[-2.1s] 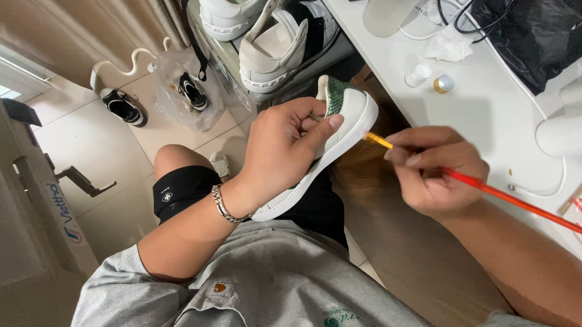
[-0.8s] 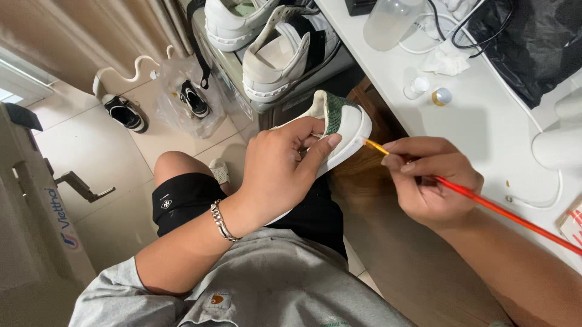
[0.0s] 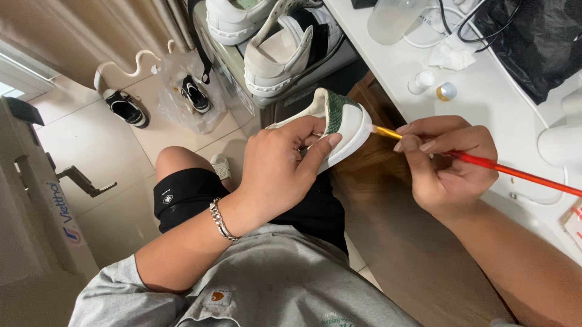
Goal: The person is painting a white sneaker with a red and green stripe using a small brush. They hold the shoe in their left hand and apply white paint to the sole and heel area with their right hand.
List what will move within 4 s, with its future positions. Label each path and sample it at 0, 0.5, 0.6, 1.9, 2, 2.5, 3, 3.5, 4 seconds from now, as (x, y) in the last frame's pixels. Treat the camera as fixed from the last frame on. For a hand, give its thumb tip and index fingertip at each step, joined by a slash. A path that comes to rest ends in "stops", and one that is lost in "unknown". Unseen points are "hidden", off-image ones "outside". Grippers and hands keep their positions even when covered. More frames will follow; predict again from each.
white sneaker with green heel: (327, 144) (328, 145) (329, 145) (328, 148) (328, 148) (323, 149) (312, 149) (316, 139) (316, 142)
red paintbrush with gold ferrule: (478, 161) (474, 167) (478, 158) (479, 159) (477, 164) (485, 156) (531, 86) (526, 82) (484, 145)
left hand: (332, 136)/(322, 144) (333, 137)/(322, 147) (333, 139)/(325, 143) (325, 139)/(312, 151) (324, 139)/(308, 152) (318, 138)/(299, 153) (309, 139)/(307, 138) (316, 140)/(320, 128) (316, 141)/(315, 133)
right hand: (408, 138)/(431, 150) (406, 143)/(430, 154) (412, 132)/(436, 144) (413, 142)/(437, 151) (408, 145)/(432, 154) (417, 136)/(440, 145) (485, 65)/(508, 77) (478, 62)/(498, 72) (448, 122)/(470, 137)

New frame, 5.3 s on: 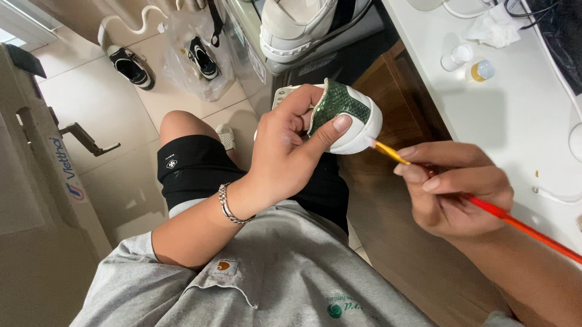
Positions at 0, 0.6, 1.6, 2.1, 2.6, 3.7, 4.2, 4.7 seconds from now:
white sneaker with green heel: (335, 116) (330, 116) (326, 118) (325, 119) (323, 119) stops
red paintbrush with gold ferrule: (476, 202) (479, 196) (480, 181) (476, 177) (480, 170) (480, 170) (476, 174) (481, 168)
left hand: (345, 118)/(340, 109) (346, 120)/(340, 105) (346, 124)/(338, 114) (345, 129)/(339, 117) (344, 130)/(337, 121) (342, 133)/(335, 126) stops
right hand: (410, 167)/(432, 182) (413, 158)/(437, 174) (421, 149)/(446, 168) (420, 154)/(445, 169) (424, 145)/(449, 166) (425, 145)/(447, 167) (424, 149)/(448, 167) (428, 141)/(453, 159)

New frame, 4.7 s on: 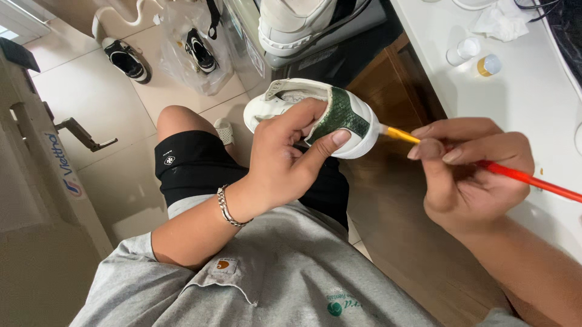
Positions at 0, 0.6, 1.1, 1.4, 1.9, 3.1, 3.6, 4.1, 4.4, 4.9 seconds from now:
white sneaker with green heel: (318, 116) (329, 120) (330, 119) (329, 120) (327, 120) (329, 122) (279, 110) (332, 142) (340, 141) (343, 131)
red paintbrush with gold ferrule: (486, 165) (479, 179) (486, 163) (483, 172) (476, 199) (488, 169) (577, 59) (568, 59) (562, 60) (512, 189)
left hand: (342, 132)/(333, 125) (336, 124)/(334, 109) (332, 120)/(330, 110) (330, 122)/(327, 111) (327, 120)/(324, 115) (327, 123)/(325, 109) (254, 89)/(281, 105) (325, 134)/(295, 159) (332, 143)/(303, 165) (341, 138)/(326, 158)
right hand: (431, 138)/(457, 157) (421, 153)/(446, 167) (426, 138)/(452, 159) (422, 147)/(446, 165) (410, 169)/(435, 185) (432, 141)/(457, 158) (567, 34)/(576, 53) (545, 33)/(564, 51) (544, 33)/(560, 51) (478, 155)/(478, 172)

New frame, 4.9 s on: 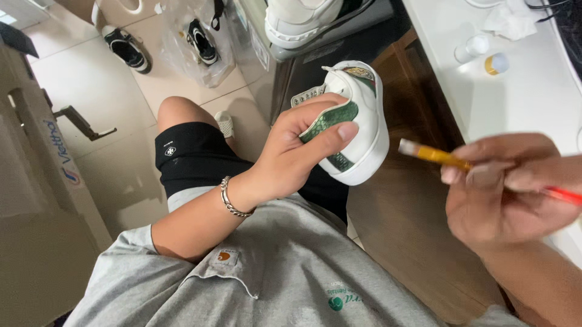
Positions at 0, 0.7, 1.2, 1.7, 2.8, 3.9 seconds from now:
white sneaker with green heel: (353, 120) (348, 119) (355, 108) (357, 108) (359, 111) (350, 113)
red paintbrush with gold ferrule: (518, 183) (477, 208) (505, 199) (508, 215) (492, 232) (486, 226)
left hand: (351, 127)/(334, 147) (337, 123)/(316, 145) (339, 118)/(315, 136) (347, 116)/(321, 134) (352, 118)/(330, 140) (361, 115)/(336, 142)
right hand: (485, 150)/(484, 166) (431, 183)/(461, 196) (436, 166)/(467, 186) (424, 178)/(455, 196) (413, 197)/(436, 205) (418, 190)/(437, 203)

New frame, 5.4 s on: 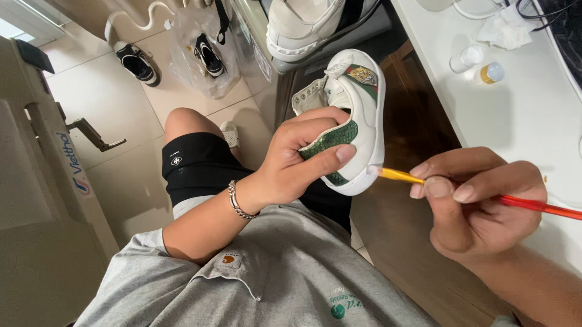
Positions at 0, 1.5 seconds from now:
white sneaker with green heel: (353, 123) (210, 100)
red paintbrush with gold ferrule: (486, 196) (511, 140)
left hand: (351, 148)/(328, 163) (188, 163)/(177, 169)
right hand: (439, 174)/(468, 185) (472, 122)/(496, 132)

